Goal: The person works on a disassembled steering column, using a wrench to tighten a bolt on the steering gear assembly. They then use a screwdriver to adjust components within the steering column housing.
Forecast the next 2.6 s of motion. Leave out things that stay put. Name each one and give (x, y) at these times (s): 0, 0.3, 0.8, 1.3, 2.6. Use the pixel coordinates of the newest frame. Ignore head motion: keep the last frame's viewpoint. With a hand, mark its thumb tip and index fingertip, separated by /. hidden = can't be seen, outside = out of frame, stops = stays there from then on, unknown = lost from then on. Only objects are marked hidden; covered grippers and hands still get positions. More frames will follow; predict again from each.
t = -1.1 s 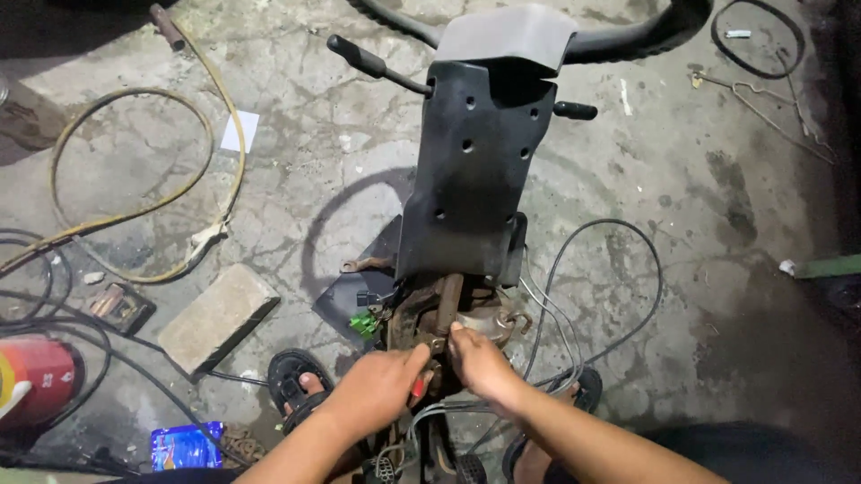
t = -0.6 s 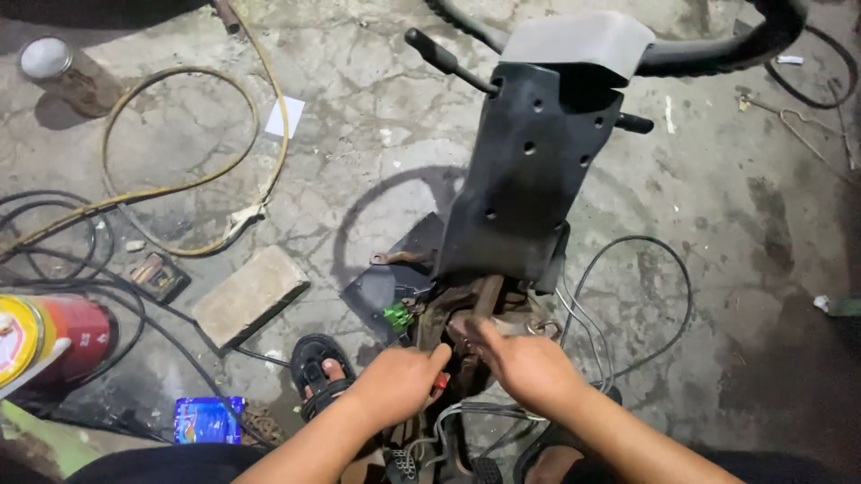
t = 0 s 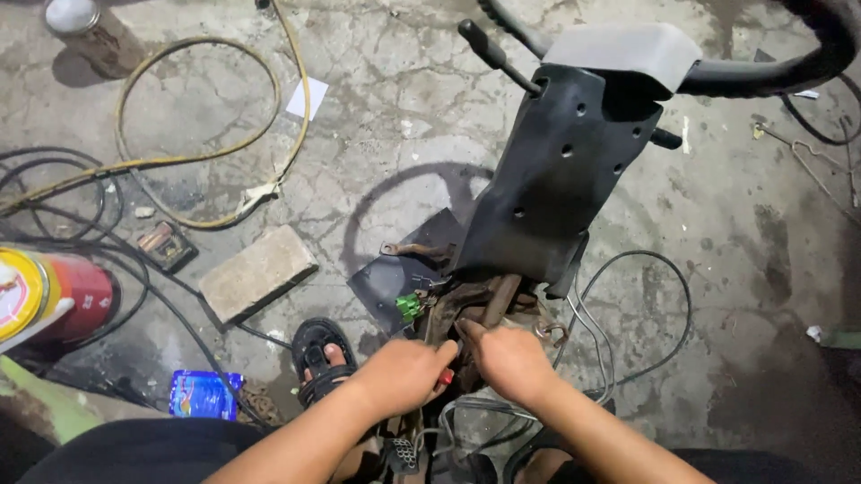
red-handled screwdriver: (445, 375) (441, 373) (444, 351) (505, 385) (468, 409)
left hand: (440, 385)/(444, 359) (437, 384)/(437, 363) (446, 351)/(443, 334) (507, 375)/(510, 381) (462, 392)/(472, 384)
right hand: (480, 343)/(464, 323) (493, 348)/(476, 340) (496, 360)/(487, 351) (561, 380)/(543, 367) (511, 348)/(476, 309)

